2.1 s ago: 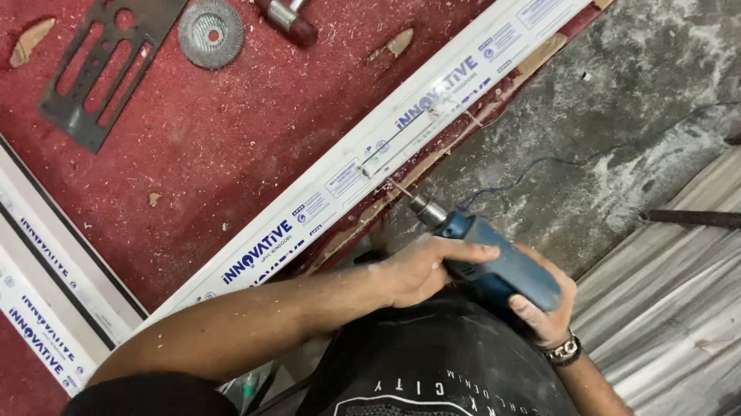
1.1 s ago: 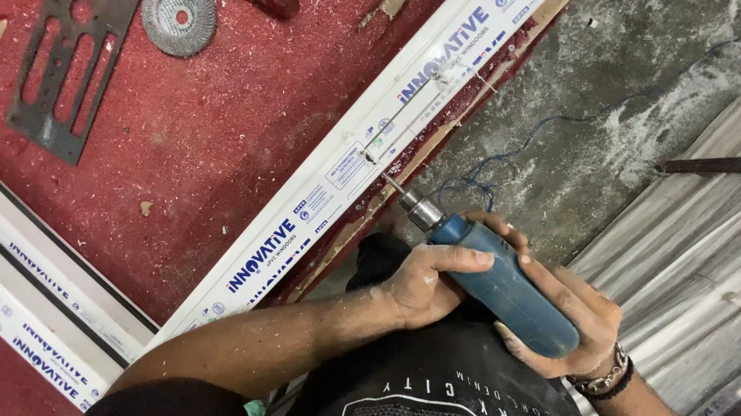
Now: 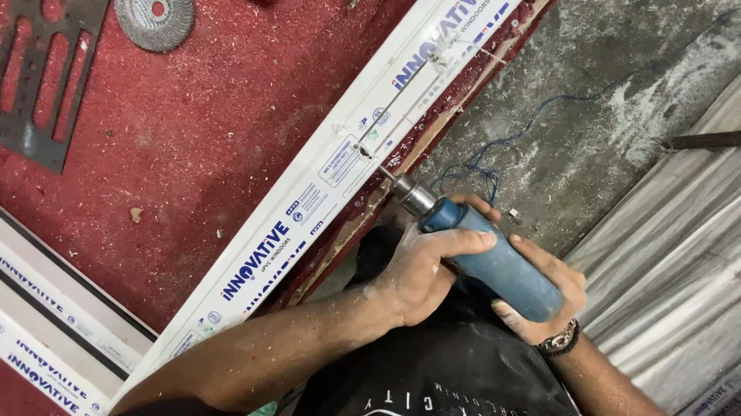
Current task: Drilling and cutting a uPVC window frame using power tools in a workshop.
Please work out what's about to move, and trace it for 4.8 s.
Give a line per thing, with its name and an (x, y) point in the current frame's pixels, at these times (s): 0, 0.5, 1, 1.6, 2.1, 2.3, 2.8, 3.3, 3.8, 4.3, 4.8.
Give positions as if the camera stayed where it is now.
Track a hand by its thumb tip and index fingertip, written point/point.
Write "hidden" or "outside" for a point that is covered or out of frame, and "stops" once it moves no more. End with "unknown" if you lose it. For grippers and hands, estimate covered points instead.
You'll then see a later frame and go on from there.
blue corded electric drill: (486, 254) (477, 246) (466, 248) (501, 279) (536, 262) (522, 212) outside outside outside outside outside
white uPVC window frame: (388, 110) (388, 110) (388, 110) (388, 110) (388, 110) (388, 110) (347, 95) (369, 48) (330, 109) (356, 102) (369, 95)
left hand: (484, 242)/(484, 212) (475, 243)/(476, 223) (471, 241)/(466, 220) (489, 203)/(493, 219) (538, 130)/(515, 168) (556, 101)/(542, 138) (344, 120)/(272, 74) outside (372, 129)/(292, 73) (404, 112)/(320, 86) (365, 176)/(275, 110)
right hand: (493, 299)/(519, 240) (482, 300)/(507, 242) (473, 295)/(497, 239) (505, 309)/(539, 259) (538, 269)/(527, 240) (547, 235)/(559, 209) (692, 70)/outside outside outside outside (484, 34)/outside

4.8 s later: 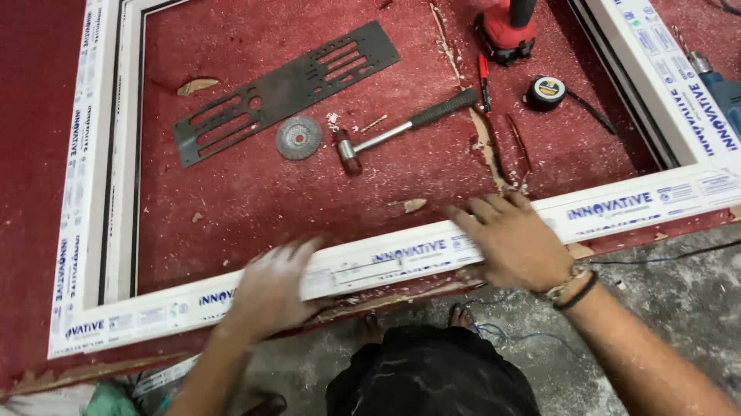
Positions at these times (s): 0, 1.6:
white uPVC window frame: (370, 261) (337, 305)
left hand: (337, 306)/(315, 234) (220, 362)/(204, 307)

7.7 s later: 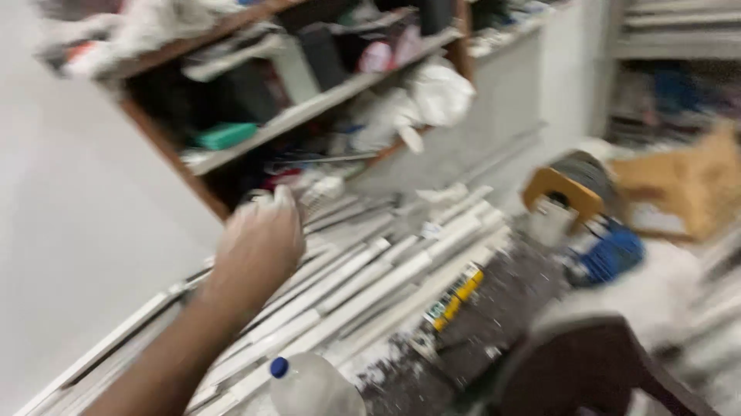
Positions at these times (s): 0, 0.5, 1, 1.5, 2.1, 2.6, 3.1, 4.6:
left hand: (297, 221)/(291, 219) outside unknown
right hand: outside/(519, 382) outside unknown

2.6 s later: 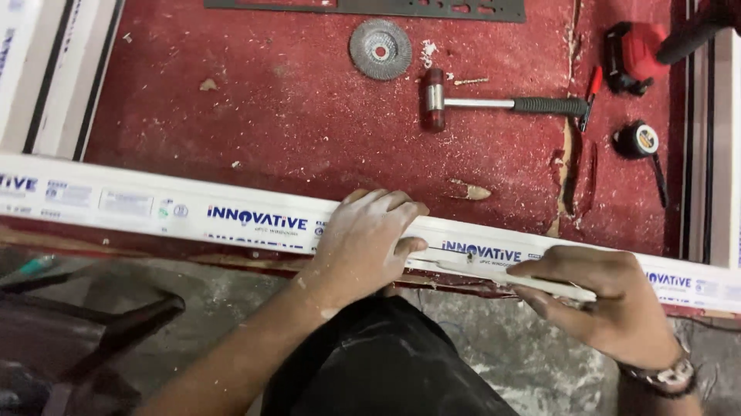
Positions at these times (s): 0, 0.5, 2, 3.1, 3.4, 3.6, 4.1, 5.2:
white uPVC window frame: (431, 243) (423, 231) (433, 233) (446, 245) (445, 264) (449, 267) (446, 270) (438, 264)
white utility knife: (521, 281) (491, 268) (537, 249) (677, 214) (618, 293) (591, 328) (564, 337) (478, 334)
left hand: (428, 246)/(421, 210) (424, 238)/(417, 206) (414, 202)/(393, 215) (437, 229)/(405, 210) (448, 278)/(422, 232) (452, 285)/(427, 244) (457, 287)/(424, 244) (443, 310)/(513, 320)
right hand: (532, 301)/(518, 269) (455, 284)/(434, 262) (492, 237)/(508, 266) outside (599, 290)/(588, 298) (561, 315)/(567, 317) (538, 314)/(544, 326) (442, 308)/(445, 301)

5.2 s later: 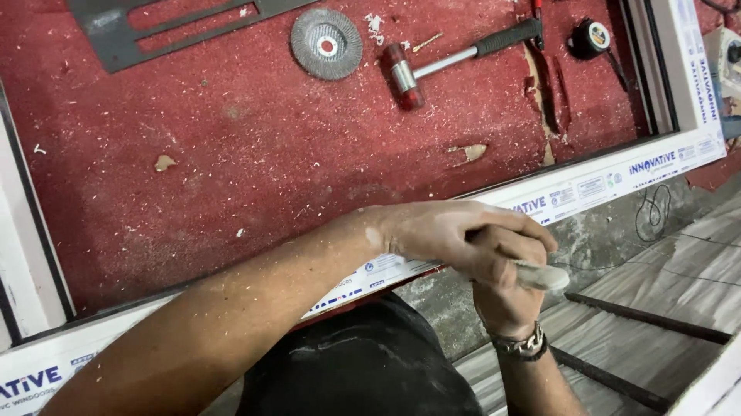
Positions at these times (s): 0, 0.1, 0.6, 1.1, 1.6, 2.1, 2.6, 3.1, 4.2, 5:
white uPVC window frame: (463, 225) (463, 225) (463, 225) (486, 222) (468, 221) (465, 193) (478, 200) stops
white utility knife: (527, 275) (526, 283) (540, 272) (682, 337) (592, 278) (603, 272) (613, 275) (541, 281) (536, 287) (574, 273)
left hand: (502, 271)/(544, 249) (497, 308)/(541, 253) (535, 303)/(529, 282) (495, 220)/(505, 189) (459, 265)/(465, 183) (451, 233)/(456, 161) (468, 262)/(463, 252) (459, 278)/(470, 260) (514, 315)/(529, 285) (452, 295)/(451, 273)
right hand: (487, 266)/(479, 257) (486, 280)/(479, 268) (546, 270)/(496, 255) (665, 338)/(650, 322) (564, 264)/(546, 273) (608, 264)/(570, 280) (609, 253)/(580, 280) (518, 260)/(504, 276) (500, 263)/(489, 265) (571, 275)/(536, 252)

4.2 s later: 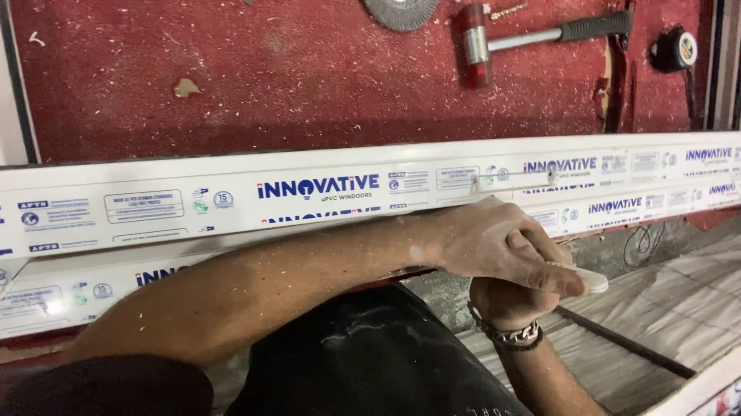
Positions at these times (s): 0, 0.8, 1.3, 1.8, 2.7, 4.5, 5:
white uPVC window frame: (515, 168) (515, 168) (515, 168) (515, 168) (506, 178) outside outside
white utility knife: (562, 275) (599, 270) (588, 229) (584, 223) outside hidden hidden
left hand: (547, 291)/(552, 274) (471, 270)/(474, 249) (468, 224)/(454, 217) (509, 191)/(478, 168) (511, 196)/(490, 165) unknown
right hand: (523, 249)/(510, 250) (596, 271)/(561, 244) (555, 253)/(546, 249) (553, 244)/(562, 250) (688, 160)/(675, 152) outside unknown

